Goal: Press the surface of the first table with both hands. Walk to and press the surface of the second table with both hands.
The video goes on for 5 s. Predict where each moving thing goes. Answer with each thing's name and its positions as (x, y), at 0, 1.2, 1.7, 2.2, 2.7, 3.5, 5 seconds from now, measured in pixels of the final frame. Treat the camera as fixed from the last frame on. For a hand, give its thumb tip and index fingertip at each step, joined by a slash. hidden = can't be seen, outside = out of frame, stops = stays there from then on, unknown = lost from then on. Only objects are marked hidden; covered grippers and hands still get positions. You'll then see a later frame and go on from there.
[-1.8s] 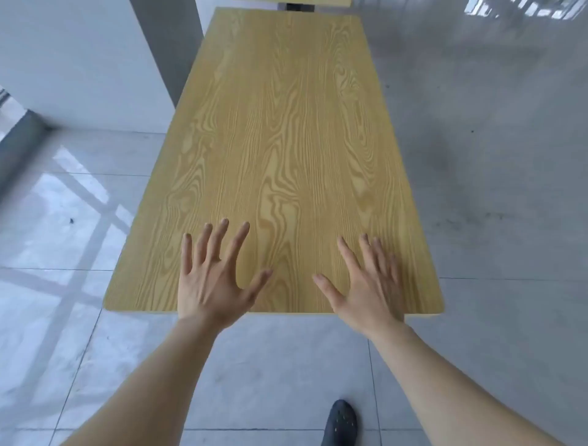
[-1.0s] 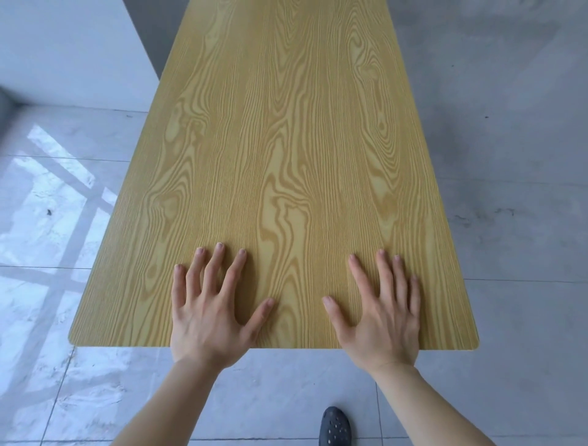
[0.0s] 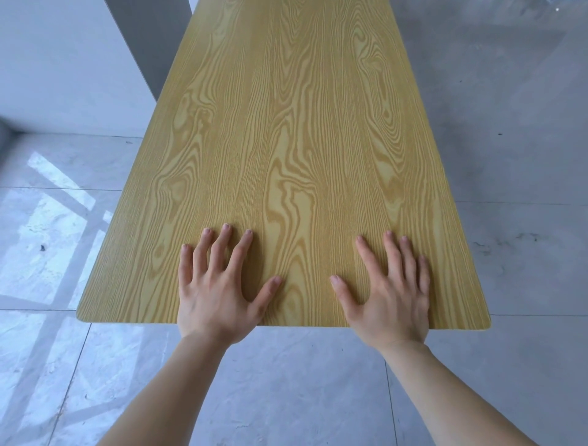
yellow wood-grain table: (288, 120) (348, 114) (348, 114) (348, 114) (348, 114) hidden hidden
left hand: (276, 274)/(246, 233) (356, 268)/(301, 212) outside outside outside outside outside
right hand: (338, 275)/(364, 238) (369, 277)/(381, 229) outside outside outside outside outside

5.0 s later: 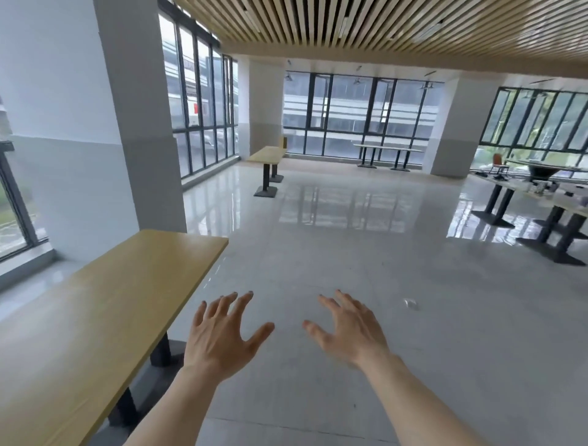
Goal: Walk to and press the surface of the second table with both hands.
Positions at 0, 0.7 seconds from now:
left hand: (271, 321)/(250, 286) (296, 205)/(281, 197)
right hand: (304, 321)/(319, 292) (310, 207)/(313, 201)

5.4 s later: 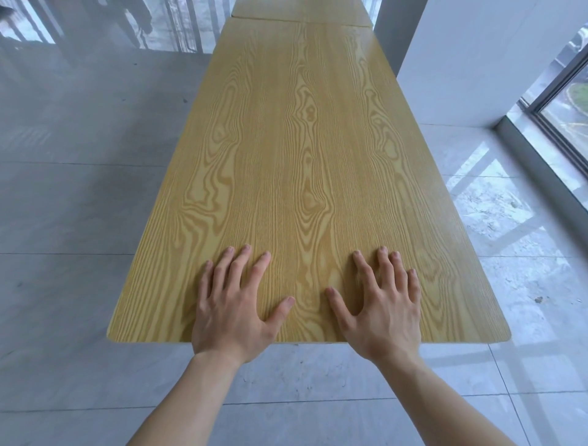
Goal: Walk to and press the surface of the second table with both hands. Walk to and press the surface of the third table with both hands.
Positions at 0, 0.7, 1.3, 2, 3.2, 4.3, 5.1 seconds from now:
yellow wood-grain table: (305, 154) (305, 152) (334, 161) stops
left hand: (290, 294)/(265, 252) (289, 295)/(265, 253) (175, 217)/(163, 172) outside outside (230, 7)/(252, 6) (240, 26)/(259, 26)
right hand: (331, 286)/(360, 250) (332, 286)/(362, 252) (246, 227)/(296, 178) outside outside (230, 16)/(253, 39) (238, 39)/(256, 51)

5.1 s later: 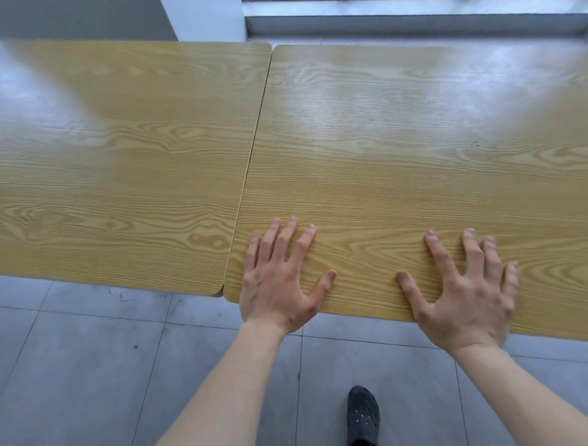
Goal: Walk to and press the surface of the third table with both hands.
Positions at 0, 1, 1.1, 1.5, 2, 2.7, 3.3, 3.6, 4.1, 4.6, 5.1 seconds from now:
yellow wood-grain table: (450, 179) (476, 196) (476, 196) (476, 196) (476, 196) (434, 197) (434, 197) (433, 196) (506, 191) stops
left hand: (330, 267)/(309, 226) (332, 259)/(310, 215) (335, 232)/(310, 189) (334, 78)/(310, 47) (335, 3)/outside (350, 37)/(338, 38) (345, 36)/(330, 40) (343, 37)/(329, 42) (331, 35)/(321, 19) outside outside
right hand: (404, 270)/(433, 235) (407, 264)/(429, 232) (410, 242)/(428, 213) (399, 83)/(420, 67) outside (360, 35)/(381, 65) (356, 33)/(379, 64) (356, 34)/(373, 64) (349, 34)/(369, 28) outside outside

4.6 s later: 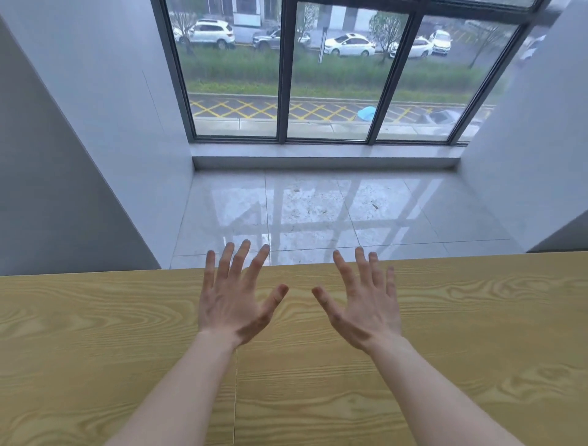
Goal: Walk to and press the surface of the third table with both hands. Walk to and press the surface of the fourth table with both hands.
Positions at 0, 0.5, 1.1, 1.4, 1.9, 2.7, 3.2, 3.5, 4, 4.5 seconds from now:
left hand: (285, 285)/(266, 245) outside/(305, 325) unknown
right hand: (317, 287)/(339, 249) (468, 445)/(479, 312) unknown

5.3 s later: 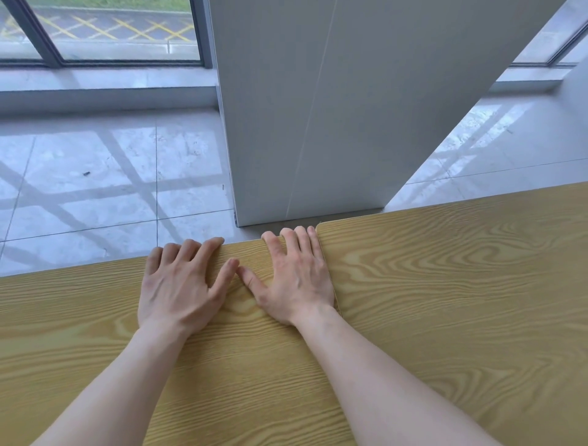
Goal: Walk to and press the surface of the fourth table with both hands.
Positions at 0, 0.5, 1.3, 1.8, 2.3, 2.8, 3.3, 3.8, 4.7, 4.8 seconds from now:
yellow wood-grain table: (106, 363) (82, 373) (82, 373) (91, 358) (90, 359) (70, 381) (86, 372) (86, 372) (121, 381) (116, 381)
left hand: (232, 259)/(220, 243) (232, 296)/(213, 255) outside outside outside outside outside (252, 337)/(218, 280) (225, 225)/(204, 220) (227, 226)/(205, 221)
right hand: (241, 264)/(268, 233) (244, 285)/(263, 240) outside outside outside outside outside (277, 333)/(295, 270) (230, 232)/(264, 249) (229, 232)/(266, 249)

